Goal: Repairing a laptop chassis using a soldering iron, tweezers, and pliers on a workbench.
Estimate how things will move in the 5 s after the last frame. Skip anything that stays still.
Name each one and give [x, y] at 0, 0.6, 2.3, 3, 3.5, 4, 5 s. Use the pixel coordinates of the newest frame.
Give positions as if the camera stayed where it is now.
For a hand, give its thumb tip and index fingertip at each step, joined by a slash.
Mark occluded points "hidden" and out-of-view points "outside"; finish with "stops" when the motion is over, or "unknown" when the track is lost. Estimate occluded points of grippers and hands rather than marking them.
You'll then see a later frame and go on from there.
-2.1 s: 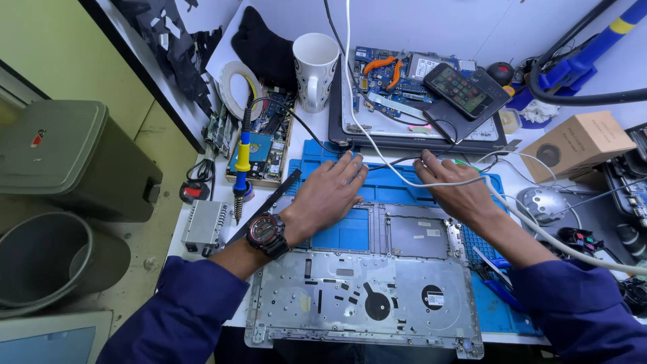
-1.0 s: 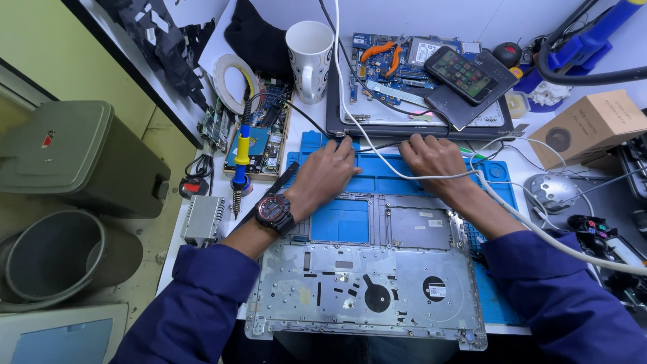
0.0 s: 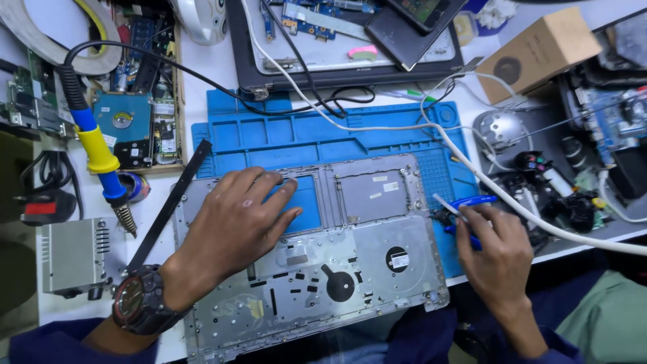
blue and yellow soldering iron: [97, 152] [97, 152] [99, 145] [279, 238] [398, 295] [426, 270] [470, 232]
metal tweezers: [455, 211] [465, 214] [424, 196] [446, 216] [467, 223] stops
black power cord: [298, 109] [298, 109] [298, 109] [334, 164] [359, 179] [414, 127] [414, 123]
left hand: [297, 210]/[292, 185] [313, 241]/[303, 223] [108, 162]/[66, 123] [304, 276]/[317, 258] outside/[441, 340] [321, 267]/[330, 259] [320, 226]/[311, 213]
right hand: [461, 218]/[462, 207] [471, 214]/[461, 205] [442, 223]/[432, 198] [450, 243]/[446, 236] [423, 316]/[400, 281] [563, 215]/[552, 210] [453, 236]/[447, 223]

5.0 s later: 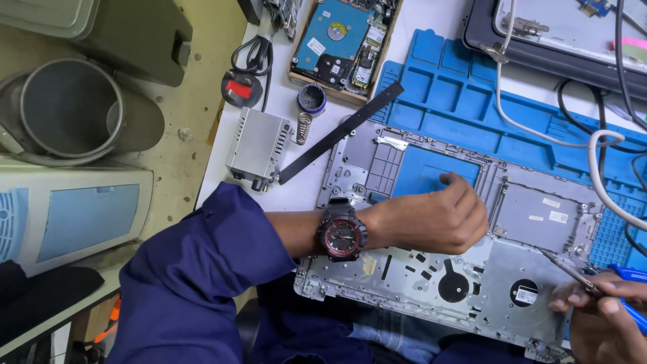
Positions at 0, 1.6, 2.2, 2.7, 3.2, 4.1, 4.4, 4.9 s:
blue and yellow soldering iron: [629, 308] [615, 322] [594, 307] [593, 310] [601, 311] [610, 315] [614, 314] outside
black power cord: [604, 152] [604, 192] [560, 158] [564, 164] [571, 161] [574, 166] [574, 168] [579, 184]
left hand: [479, 222]/[470, 204] [472, 226]/[494, 207] outside unknown
right hand: [608, 304]/[608, 285] [559, 283]/[581, 290] [538, 274]/[550, 271] [532, 274]/[545, 271] [539, 274]/[550, 271] [544, 279]/[558, 274] [551, 278]/[564, 268] [583, 300]/[596, 301]

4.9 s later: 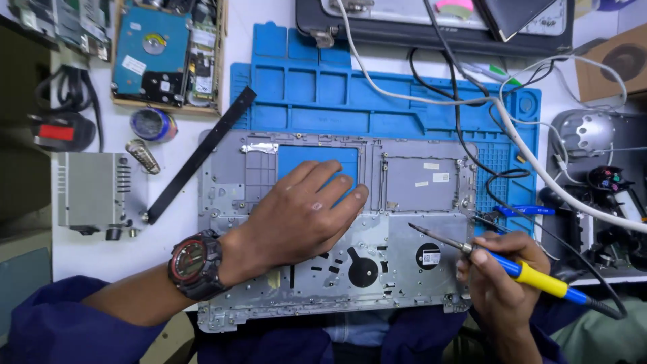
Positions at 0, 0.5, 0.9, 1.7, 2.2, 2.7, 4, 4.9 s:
blue and yellow soldering iron: [530, 275] [505, 250] [525, 258] [506, 261] [538, 261] [312, 186] [144, 81] [154, 166]
black power cord: [463, 142] [464, 119] [461, 136] [462, 138] [459, 144] [418, 120] [363, 83] [357, 75]
left hand: [358, 205]/[356, 192] [342, 202]/[351, 192] [336, 200]/[349, 190] [342, 195]/[351, 187] [336, 200]/[348, 190] [334, 203]/[341, 206] [345, 204]/[358, 193] [353, 214]/[358, 192]
right hand: [475, 253]/[486, 251] [464, 234]/[459, 251] [476, 242]/[483, 241] [453, 235]/[461, 236] [486, 237]/[495, 233] [254, 209]/[233, 174] [115, 143]/[153, 131] [616, 220]/[619, 219]

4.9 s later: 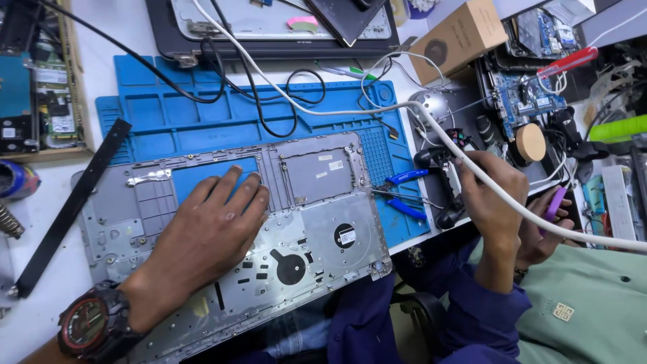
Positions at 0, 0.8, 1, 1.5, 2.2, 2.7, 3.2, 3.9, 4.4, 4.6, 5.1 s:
metal tweezers: [406, 196] [432, 196] [384, 209] [352, 204] [348, 207] [355, 207] [357, 212] [342, 223] [350, 222] [348, 222] [345, 225]
left hand: [261, 213]/[260, 192] [247, 206]/[260, 189] [246, 203]/[256, 187] [251, 199]/[256, 181] [262, 202]/[258, 183] [258, 205]/[260, 185] [258, 203]/[257, 185] [261, 199]/[253, 185] [260, 200]/[253, 185] [261, 199]/[253, 184] [266, 203]/[257, 186]
right hand: [460, 161]/[462, 160] [408, 196]/[418, 193] [366, 213]/[381, 204] [339, 207]/[341, 199] [333, 209]/[329, 206] [339, 206]/[336, 204] [343, 211]/[341, 207] [328, 215]/[328, 212] [334, 218]/[339, 212] [329, 216]/[350, 216] [330, 216]/[348, 219]

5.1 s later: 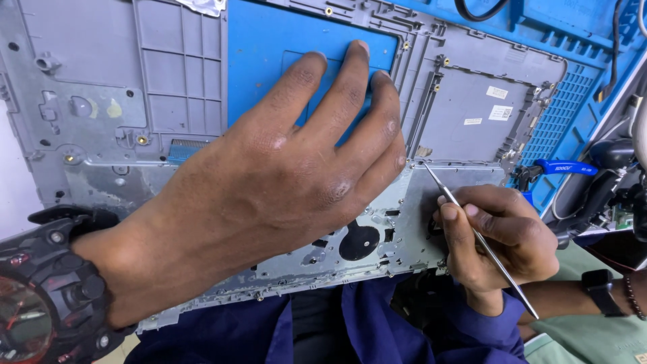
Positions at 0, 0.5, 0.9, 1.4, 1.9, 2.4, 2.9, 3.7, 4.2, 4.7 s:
metal tweezers: [481, 241] [471, 247] [452, 244] [448, 245] [445, 244] [448, 244] [443, 247] [440, 245] [449, 273] [436, 251]
left hand: [383, 158]/[378, 116] [388, 153]/[378, 113] [388, 154]/[376, 114] [383, 149]/[376, 113] stops
right hand: [450, 202]/[480, 224] [446, 209]/[472, 235] [437, 218]/[453, 239] [430, 217]/[450, 240] [428, 217]/[444, 234] [434, 219]/[450, 239] [429, 220]/[449, 240] [424, 216]/[439, 230] [435, 237]/[458, 261] [423, 216]/[439, 239]

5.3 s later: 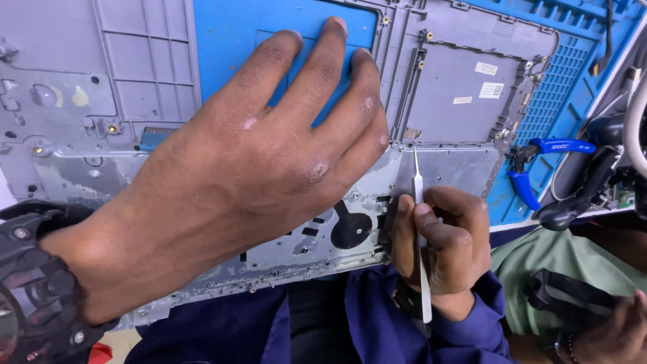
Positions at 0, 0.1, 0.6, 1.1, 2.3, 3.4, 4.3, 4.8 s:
metal tweezers: [422, 234] [422, 234] [421, 233] [425, 233] [418, 233] [488, 194] [443, 167] [451, 169]
right hand: [410, 201]/[426, 224] [409, 201]/[425, 223] [409, 200]/[426, 220] [413, 198]/[428, 221] [410, 202]/[423, 216] [474, 197]/[512, 192] [443, 160]/[447, 154] [454, 166]/[458, 160]

